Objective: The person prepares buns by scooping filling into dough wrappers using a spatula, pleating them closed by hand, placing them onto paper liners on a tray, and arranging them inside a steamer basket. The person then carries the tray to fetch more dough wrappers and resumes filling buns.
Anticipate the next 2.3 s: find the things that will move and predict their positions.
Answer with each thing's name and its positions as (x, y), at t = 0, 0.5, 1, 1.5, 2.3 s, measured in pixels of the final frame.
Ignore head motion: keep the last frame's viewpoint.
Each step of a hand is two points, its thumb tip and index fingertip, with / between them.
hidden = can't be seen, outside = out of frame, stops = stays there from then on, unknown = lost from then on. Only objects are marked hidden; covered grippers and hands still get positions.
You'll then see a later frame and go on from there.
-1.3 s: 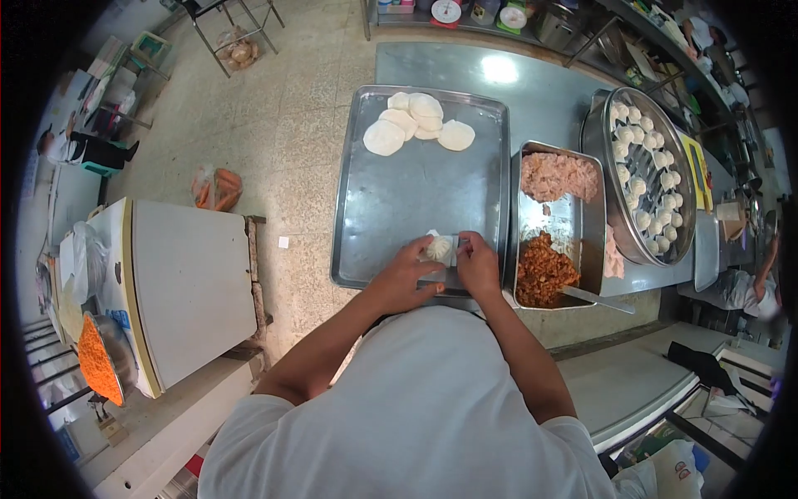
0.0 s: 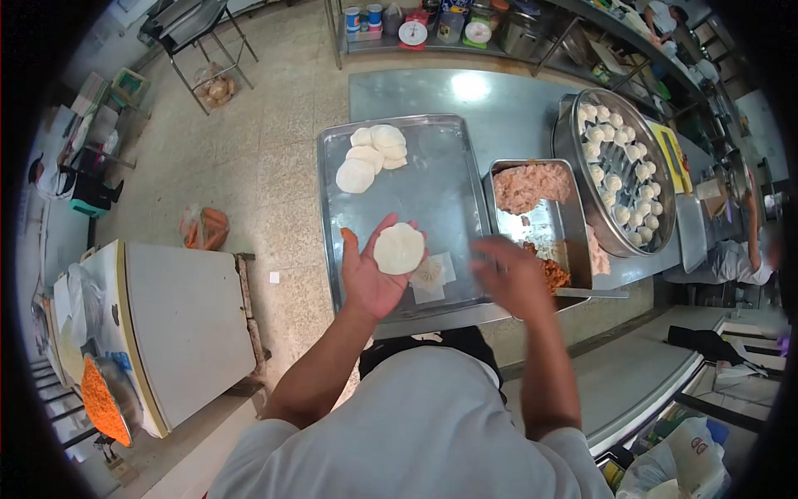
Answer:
round dough wrapper: (399, 248) (451, 289) (480, 312) (480, 309) (504, 270)
metal spatula: (589, 293) (589, 293) (567, 280) (540, 304) (556, 308)
left hand: (344, 227)/(396, 213) (475, 285)/(473, 268) (501, 305)/(498, 289) (499, 307)/(501, 290) (515, 255)/(532, 254)
right hand: (480, 262)/(484, 242) (598, 297)/(604, 285) (596, 300)/(593, 295) (562, 315)/(559, 313) (585, 339)/(585, 325)

